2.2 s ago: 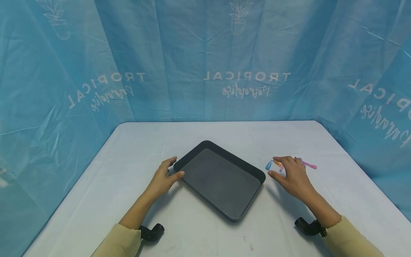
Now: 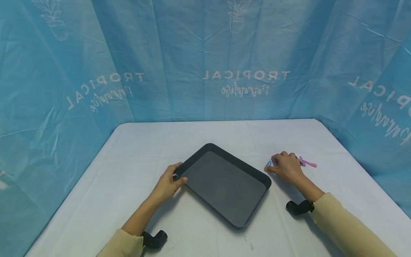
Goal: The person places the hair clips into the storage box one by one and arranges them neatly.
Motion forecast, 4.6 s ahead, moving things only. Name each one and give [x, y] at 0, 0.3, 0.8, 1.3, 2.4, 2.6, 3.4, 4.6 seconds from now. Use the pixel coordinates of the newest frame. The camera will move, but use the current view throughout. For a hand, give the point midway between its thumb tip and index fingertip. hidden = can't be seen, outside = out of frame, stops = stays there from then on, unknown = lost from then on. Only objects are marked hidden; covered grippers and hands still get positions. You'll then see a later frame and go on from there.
blue snap hair clip: [268, 163] [269, 163] [269, 163] [258, 153] [206, 178] [203, 182] [199, 190] [200, 191]
right hand: [264, 163] [264, 163] [264, 162] [252, 153] [200, 178] [197, 182] [195, 191] [228, 156]

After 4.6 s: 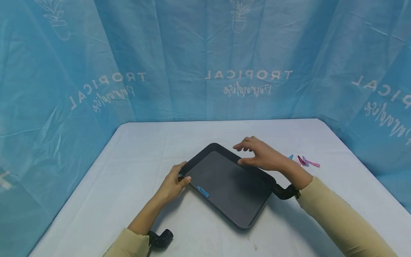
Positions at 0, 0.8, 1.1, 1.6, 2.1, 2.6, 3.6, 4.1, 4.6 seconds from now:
blue snap hair clip: [291, 157] [291, 157] [291, 157] [291, 157] [292, 157] [291, 158] [286, 152] [274, 146] [253, 147]
right hand: [231, 156] [283, 150] [284, 152] [285, 156] [285, 157] [285, 158] [281, 152] [268, 146] [247, 147]

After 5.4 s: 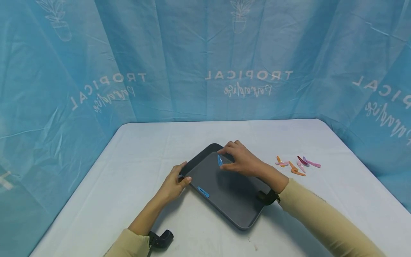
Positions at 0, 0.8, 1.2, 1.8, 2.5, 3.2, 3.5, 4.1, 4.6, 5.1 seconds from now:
blue snap hair clip: [220, 161] [206, 177] [206, 184] [206, 187] stops
right hand: [215, 160] [201, 177] [200, 183] [201, 188] [200, 188] [211, 171] [228, 159] [260, 153] [271, 156] [275, 159]

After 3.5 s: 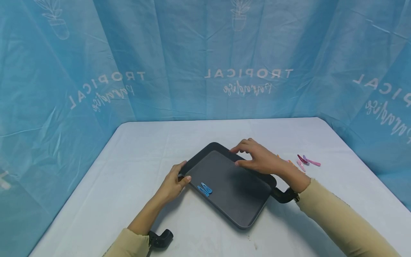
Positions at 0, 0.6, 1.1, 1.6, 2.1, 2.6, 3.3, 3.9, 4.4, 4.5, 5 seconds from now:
right hand: [228, 158] [260, 152] [271, 155] [275, 158] [274, 160] [274, 159] [277, 159] [274, 159] stops

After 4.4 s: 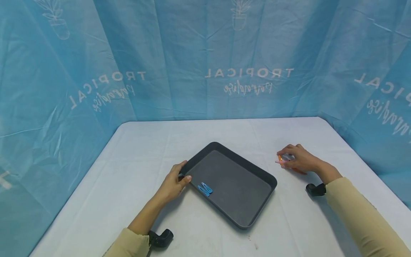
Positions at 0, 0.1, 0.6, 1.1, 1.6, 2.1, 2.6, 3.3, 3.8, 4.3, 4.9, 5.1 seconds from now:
orange snap hair clip: [281, 159] [281, 159] [281, 159] [281, 160] [281, 157] [278, 157] [261, 153] [229, 162] [216, 172] [211, 180] stops
right hand: [274, 160] [274, 160] [274, 160] [274, 159] [275, 157] [271, 156] [255, 153] [224, 163] [210, 172] [205, 180] [205, 183] [204, 184]

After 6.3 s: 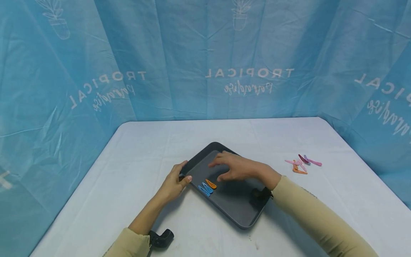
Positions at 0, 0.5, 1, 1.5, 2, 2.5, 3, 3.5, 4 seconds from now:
right hand: [209, 173] [231, 155] [268, 148] [292, 151] [300, 156] stops

